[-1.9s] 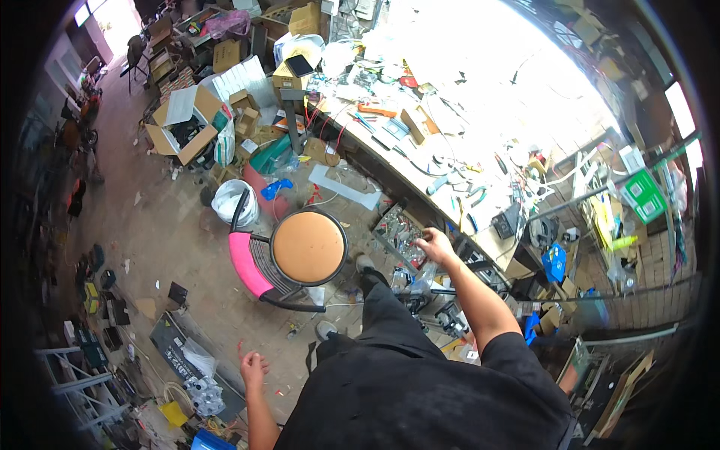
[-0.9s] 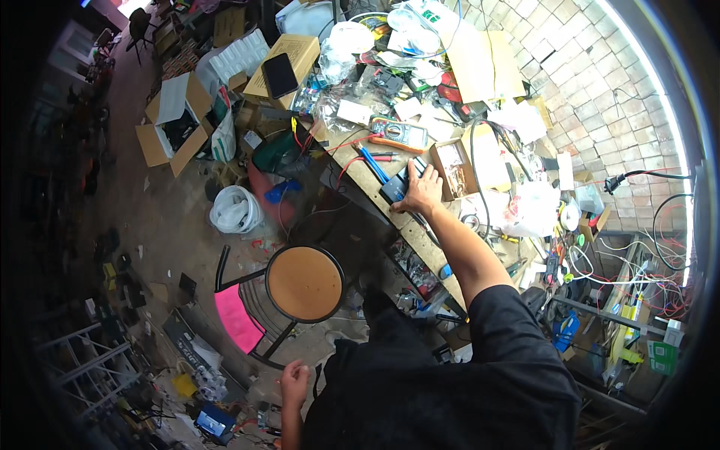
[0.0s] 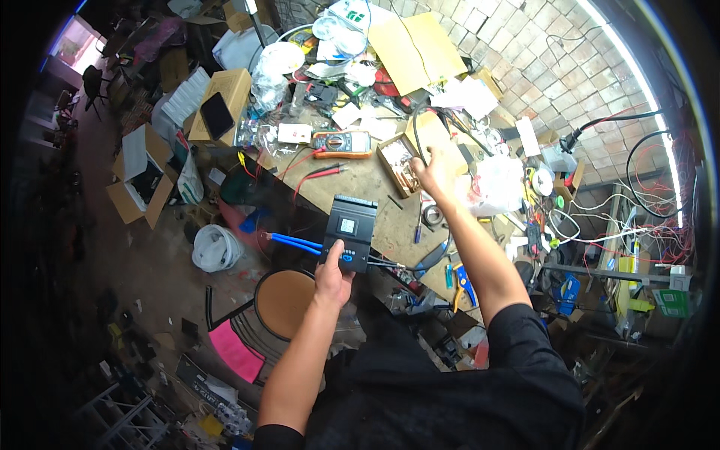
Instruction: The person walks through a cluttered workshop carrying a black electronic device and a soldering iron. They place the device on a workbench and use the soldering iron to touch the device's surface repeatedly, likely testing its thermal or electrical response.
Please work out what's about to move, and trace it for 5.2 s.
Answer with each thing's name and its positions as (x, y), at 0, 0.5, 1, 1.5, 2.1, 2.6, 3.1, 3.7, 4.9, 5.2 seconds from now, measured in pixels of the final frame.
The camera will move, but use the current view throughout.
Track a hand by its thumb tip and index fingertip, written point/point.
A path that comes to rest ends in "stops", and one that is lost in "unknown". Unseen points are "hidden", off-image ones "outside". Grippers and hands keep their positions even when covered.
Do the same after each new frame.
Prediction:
black electronic device with blue wires: (350, 233) (327, 242) (239, 328) outside outside outside outside outside outside outside
thick black cable: (423, 157) (478, 175) (498, 254) hidden outside outside outside hidden hidden hidden
left hand: (338, 244)/(342, 239) (319, 253)/(327, 248) (240, 327)/(251, 309) outside outside outside outside outside outside outside
right hand: (411, 161)/(432, 150) (485, 91)/(483, 88) unknown

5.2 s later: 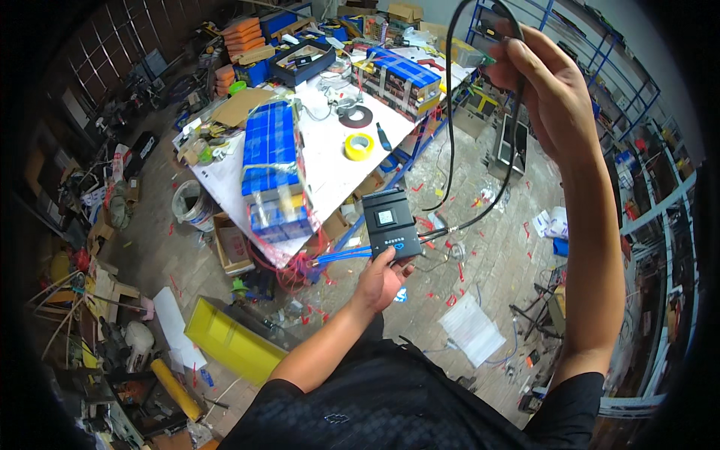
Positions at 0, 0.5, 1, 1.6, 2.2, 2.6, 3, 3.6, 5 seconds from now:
black electronic device with blue wires: (390, 226) (360, 96) (347, 103) (351, 161) stops
thick black cable: (515, 28) outside (363, 18) (348, 87) (325, 104) stops
yellow tape roll: (359, 146) (359, 146) (359, 146) (359, 146) (358, 151) (345, 133) stops
left hand: (392, 251)/(399, 241) (372, 112)/(374, 109) (352, 118)/(351, 118) (357, 183)/(358, 184) (356, 187)/(358, 186) (355, 183)/(355, 182) (354, 186)/(355, 195) (351, 196)/(348, 208) (356, 206)/(347, 205)
right hand: (518, 45)/(496, 32) outside (367, 24)/(364, 23) (348, 92)/(347, 89) (365, 152)/(371, 149) (358, 126)/(361, 123) (398, 153)/(399, 154) (387, 149)/(391, 147) (458, 256)/(461, 251)

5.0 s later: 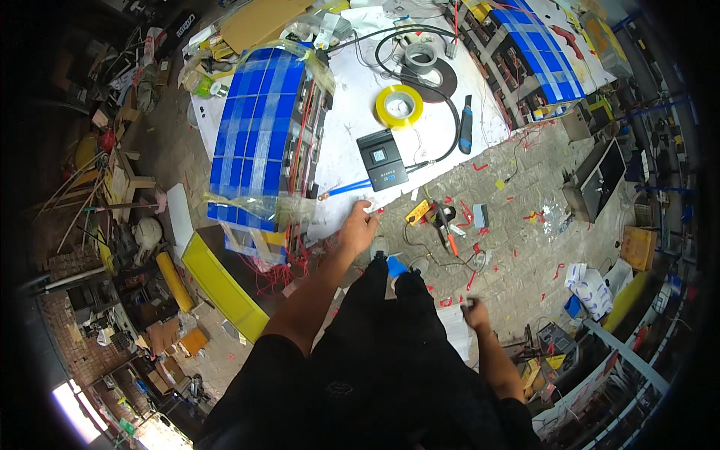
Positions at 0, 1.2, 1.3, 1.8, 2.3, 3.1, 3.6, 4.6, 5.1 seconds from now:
left hand: (376, 217)/(366, 206) (371, 261)/(367, 260) (383, 268)/(378, 267) (356, 277)/(347, 270) (380, 241)/(361, 220) (363, 201)/(347, 186) (358, 209)/(342, 192) (455, 269)/(433, 272) (419, 338)/(412, 342)
right hand: (462, 307)/(471, 299) (467, 344)/(465, 345) (473, 341)/(472, 342) (469, 326)/(472, 322) (503, 332)/(506, 333) (505, 324)/(508, 320) (520, 279)/(523, 277) (550, 192)/(552, 189) (486, 196)/(480, 191)

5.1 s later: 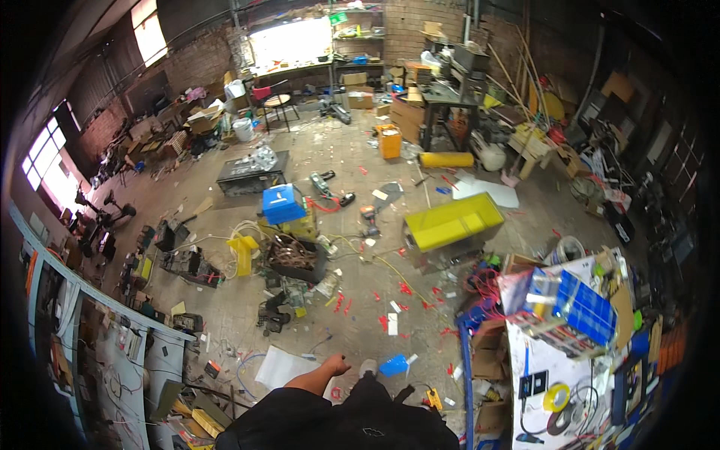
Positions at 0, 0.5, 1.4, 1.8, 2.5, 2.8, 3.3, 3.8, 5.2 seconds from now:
spool of solder wire: hidden hidden hidden (598, 282) (598, 282) (587, 287) (589, 280) (560, 271) (462, 388)
left hand: (351, 367)/(343, 357) (322, 342)/(317, 338) (336, 309)/(340, 300) (389, 288)/(388, 285) (398, 283)/(397, 280) (392, 291)/(388, 291) (425, 277)/(419, 272) (552, 272)/(553, 277) (462, 393)/(455, 394)
right hand: outside (517, 376)/(515, 383) unknown

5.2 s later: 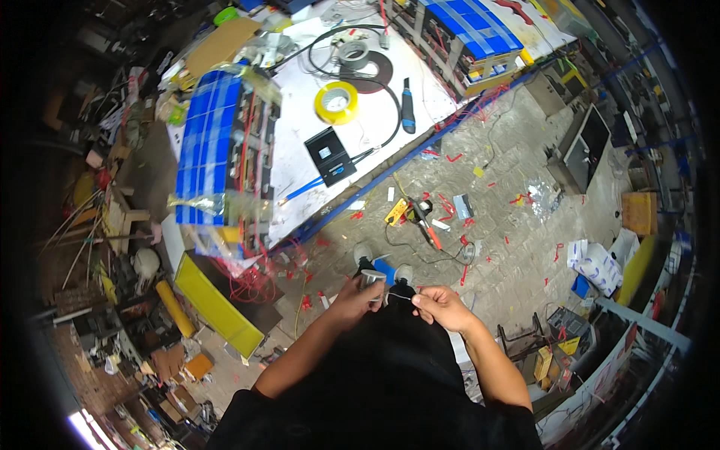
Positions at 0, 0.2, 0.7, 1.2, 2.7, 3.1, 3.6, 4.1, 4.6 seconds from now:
spool of solder wire: (372, 282) (343, 267) (339, 299) (343, 296) (330, 177) (334, 176) (334, 174) (341, 173) (345, 174)
soldering iron with orange handle: (426, 226) (426, 226) (426, 227) (438, 229) (417, 172) (422, 171) (424, 170) stops
left hand: (378, 285)/(383, 284) (354, 267)/(352, 269) (349, 299)/(343, 296) (354, 295)/(348, 297) (344, 172)/(338, 177) (347, 171)/(341, 177) (347, 167)/(342, 174) (353, 168)/(346, 176) (356, 168)/(345, 174)
right hand: (415, 298)/(425, 312) (460, 281)/(462, 293) (430, 249)/(440, 242) (439, 257)/(438, 257) (441, 194)/(450, 215) (448, 192)/(458, 212) (448, 190)/(460, 210) (446, 193)/(463, 200) (455, 193)/(467, 197)

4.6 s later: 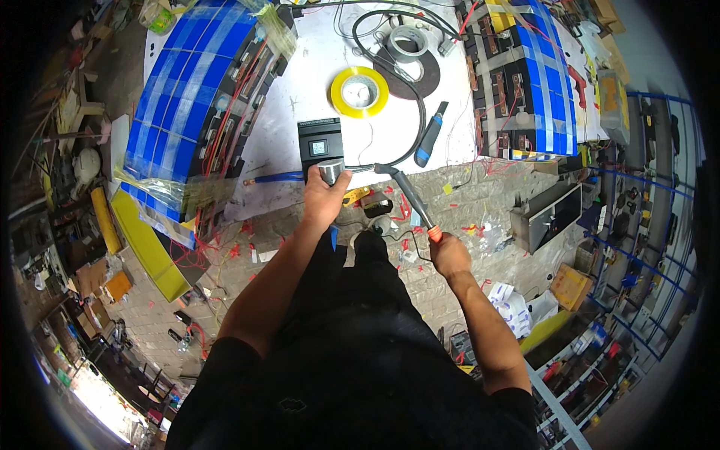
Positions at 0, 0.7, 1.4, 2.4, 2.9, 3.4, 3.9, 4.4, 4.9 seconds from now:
spool of solder wire: (330, 172) (333, 172) (336, 172) (340, 172) (343, 171) (347, 172) (350, 172) stops
left hand: (345, 173)/(330, 171) (350, 173)/(334, 173) (353, 172)/(336, 172) (357, 172)/(338, 170) (359, 172)/(339, 170) (362, 172)/(339, 169) (366, 172)/(341, 169) stops

